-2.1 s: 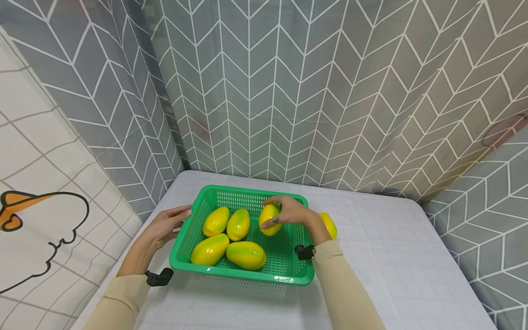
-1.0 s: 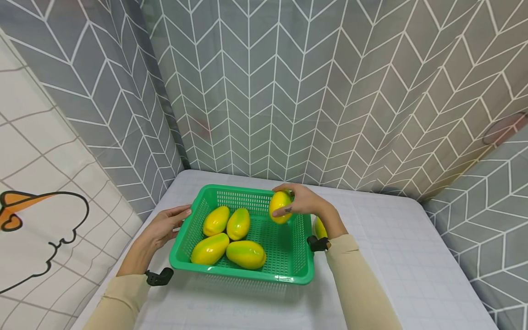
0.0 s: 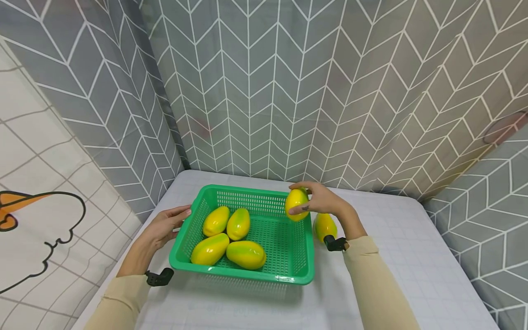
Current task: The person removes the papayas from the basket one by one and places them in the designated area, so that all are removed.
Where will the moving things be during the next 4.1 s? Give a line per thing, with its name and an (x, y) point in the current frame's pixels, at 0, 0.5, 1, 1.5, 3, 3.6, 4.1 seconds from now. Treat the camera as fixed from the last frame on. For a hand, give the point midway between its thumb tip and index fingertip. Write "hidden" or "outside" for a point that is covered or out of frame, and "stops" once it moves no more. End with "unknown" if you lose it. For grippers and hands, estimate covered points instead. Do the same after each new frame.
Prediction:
yellow-green papaya: (297, 205) (305, 205) (319, 205) (331, 209) (353, 224) (353, 232) (350, 234)
right hand: (288, 200) (297, 199) (311, 200) (324, 204) (346, 220) (346, 228) (343, 231)

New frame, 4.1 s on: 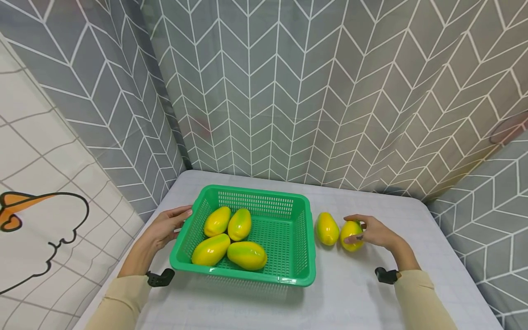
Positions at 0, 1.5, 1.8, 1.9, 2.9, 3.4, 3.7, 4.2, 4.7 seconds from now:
right hand: (345, 232) (347, 228) (348, 223) (347, 222) (332, 206) (320, 202) (313, 200) (297, 199) (284, 199)

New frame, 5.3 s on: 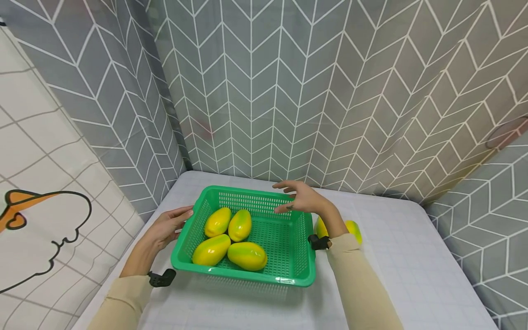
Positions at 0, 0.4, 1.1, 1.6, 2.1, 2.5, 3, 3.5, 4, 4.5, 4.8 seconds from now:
right hand: (272, 200) (265, 201) (255, 207) (248, 216) (247, 230) (245, 241) (240, 249) (236, 254) (235, 255) (238, 253) (242, 250)

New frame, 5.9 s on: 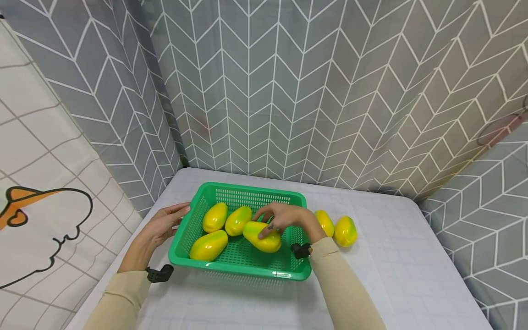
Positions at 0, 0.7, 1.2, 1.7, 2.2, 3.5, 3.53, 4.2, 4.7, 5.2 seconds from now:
large yellow-green papaya: (262, 237) (278, 227) (288, 222) (299, 218) (313, 216) (327, 229) (327, 229) (331, 241) (330, 252) (328, 262)
right hand: (252, 232) (270, 222) (282, 214) (295, 211) (309, 208) (326, 220) (327, 221) (330, 232) (329, 242) (326, 250)

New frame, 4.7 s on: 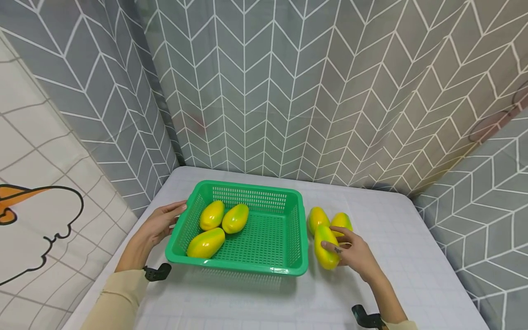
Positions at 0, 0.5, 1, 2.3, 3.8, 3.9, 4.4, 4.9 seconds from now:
large yellow-green papaya: (327, 247) (324, 257) (325, 259) (324, 256) stops
right hand: (326, 238) (323, 246) (322, 248) (325, 246) (327, 208) (325, 205) (316, 197) (306, 189)

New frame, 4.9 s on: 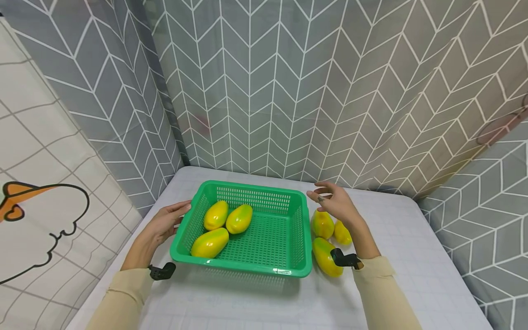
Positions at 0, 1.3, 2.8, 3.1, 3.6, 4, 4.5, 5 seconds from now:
right hand: (311, 190) (277, 184) (249, 197) (245, 200) (240, 207) (236, 208) (232, 209) (230, 209)

